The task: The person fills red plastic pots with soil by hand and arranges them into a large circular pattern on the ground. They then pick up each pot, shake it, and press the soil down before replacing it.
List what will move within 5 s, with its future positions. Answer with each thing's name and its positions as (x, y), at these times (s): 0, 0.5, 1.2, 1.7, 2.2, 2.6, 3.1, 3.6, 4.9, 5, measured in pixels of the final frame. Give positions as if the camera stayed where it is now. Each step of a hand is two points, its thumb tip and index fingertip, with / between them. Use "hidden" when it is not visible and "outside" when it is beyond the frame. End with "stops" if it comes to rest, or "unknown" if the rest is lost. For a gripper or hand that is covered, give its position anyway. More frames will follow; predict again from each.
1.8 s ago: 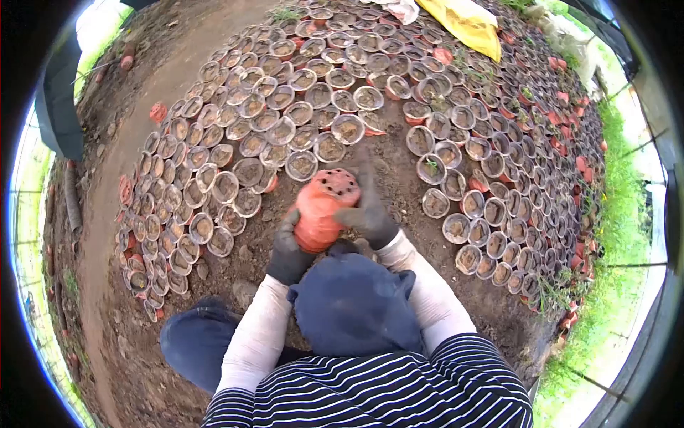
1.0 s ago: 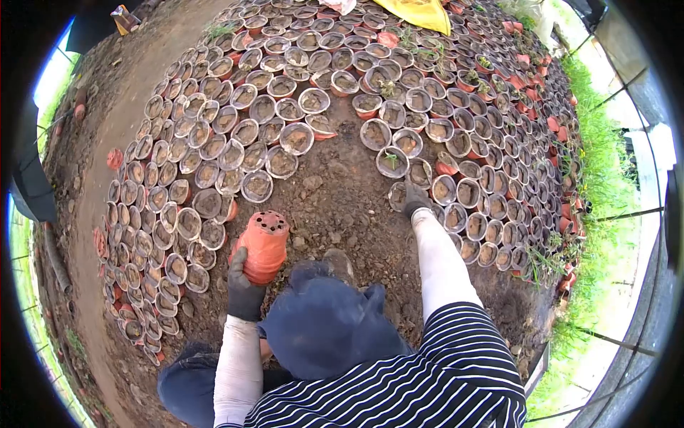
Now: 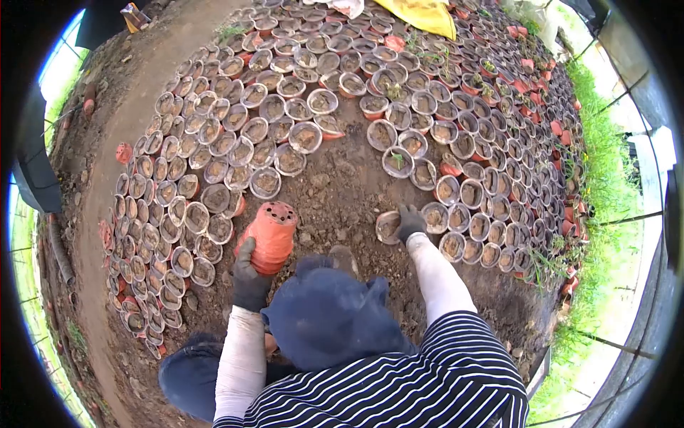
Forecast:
stack of red plastic pots: (269, 238) (269, 238) (272, 238) (272, 237) (276, 237) (279, 237) (276, 237) (277, 238) (279, 224) (278, 222)
red plastic pot: (390, 227) (387, 221) (391, 233) (389, 213) (391, 227) (377, 247) (370, 224) (364, 206) (270, 218) (269, 216)
left hand: (252, 241)/(267, 230) (250, 240)/(262, 226) (254, 240)/(267, 226) (252, 237)/(267, 222) (256, 237)/(276, 228) (258, 237)/(275, 228) (256, 237)/(273, 226) (258, 236)/(271, 224) (251, 224)/(264, 212) (243, 223)/(263, 207)
right hand: (397, 230)/(402, 207) (394, 217)/(396, 208) (384, 222)/(382, 216) (399, 204)/(392, 199) (386, 224)/(397, 216) (367, 236)/(380, 231) (369, 222)/(375, 208) (369, 201)/(373, 186) (280, 247)/(286, 197) (278, 249)/(285, 198)

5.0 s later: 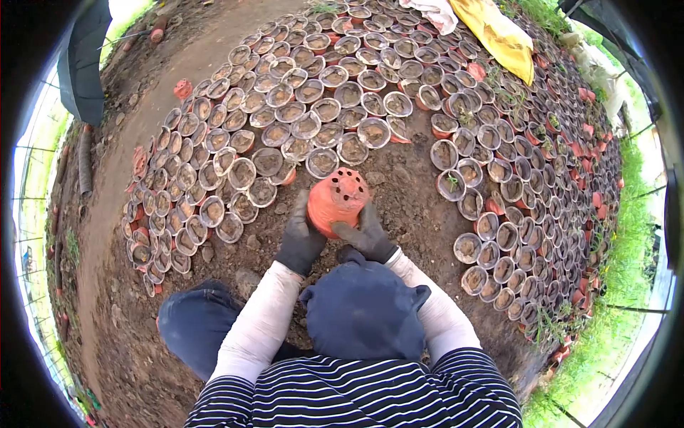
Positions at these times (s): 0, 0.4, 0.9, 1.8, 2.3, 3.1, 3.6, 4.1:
stack of red plastic pots: (337, 204) (329, 215) (333, 216) (335, 215) (334, 216) (334, 220) (321, 219) (320, 220)
red plastic pot with green sprout: (451, 184) (451, 184) (433, 193) (397, 200) (375, 174) (336, 213) hidden hidden
left hand: (302, 193)/(324, 185) (311, 214)/(322, 208) (321, 223)/(321, 205) (313, 210)/(325, 206) (308, 213)/(317, 204) (305, 208)/(325, 204) (308, 220)/(315, 208) (301, 217)/(310, 210)
right hand: (331, 230)/(350, 184) (422, 175)/(431, 166) (433, 189)/(448, 186) (404, 199)/(407, 191) (385, 186)/(396, 171) (346, 243)/(352, 199) (463, 200)/(478, 195) (465, 210)/(464, 205)

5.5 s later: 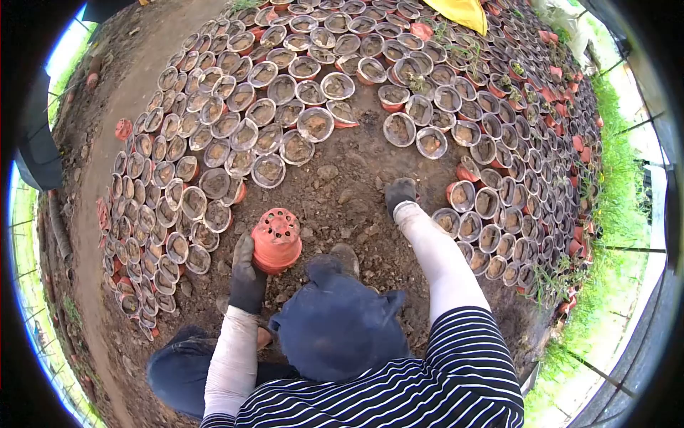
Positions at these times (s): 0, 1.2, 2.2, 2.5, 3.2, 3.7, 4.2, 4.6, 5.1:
stack of red plastic pots: (276, 241) (279, 243) (280, 246) (280, 242) (272, 256) (265, 247) (274, 259) (284, 241) (273, 243)
red plastic pot: (398, 190) (385, 212) (249, 245) (245, 245) (225, 271) (241, 259) (251, 282) hidden hidden
left hand: (248, 244)/(255, 232) (247, 248)/(253, 234) (254, 239)/(256, 231) (250, 238)/(252, 231) (249, 240)/(260, 227) (239, 240)/(249, 225) (249, 233)/(256, 223) (253, 239)/(263, 221) (245, 248)/(257, 233)
right hand: (391, 196)/(392, 191) (386, 205)/(390, 192) (282, 227)/(285, 197) (279, 230)/(286, 197) (257, 260)/(273, 193) (264, 276)/(271, 200) (280, 281)/(261, 229) (290, 275)/(288, 217) (443, 227)/(444, 212)

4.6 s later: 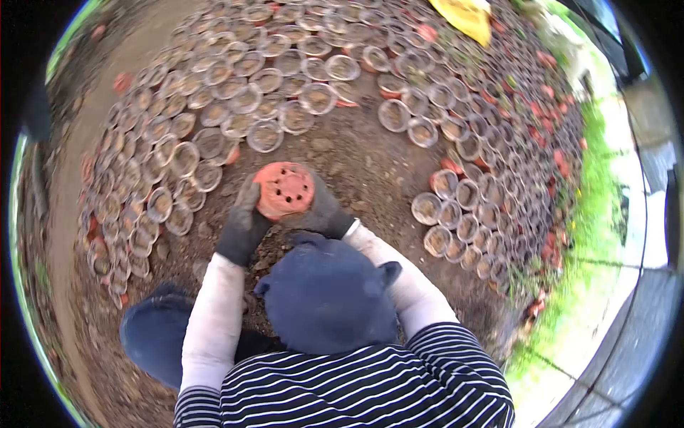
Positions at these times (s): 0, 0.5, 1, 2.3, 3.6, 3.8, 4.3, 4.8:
stack of red plastic pots: (283, 193) (268, 197) (269, 201) (274, 200) (279, 202) (281, 201) (276, 202) (282, 202)
red plastic pot: (426, 209) (427, 207) (415, 213) (395, 210) (391, 185) (390, 174) (287, 185) (287, 193)
left hand: (253, 186)/(264, 172) (241, 198)/(254, 186) (243, 200)/(245, 188) (250, 202)/(244, 186) (259, 211)/(258, 195) (259, 202)/(256, 187) (253, 192)/(251, 185) (260, 194)/(261, 184)
right hand: (286, 226)/(288, 171) (426, 210)/(428, 196) (416, 204)/(412, 201) (388, 221)/(396, 207) (389, 188)/(400, 172) (380, 186)/(396, 168) (291, 198)/(293, 166) (285, 205)/(291, 161)

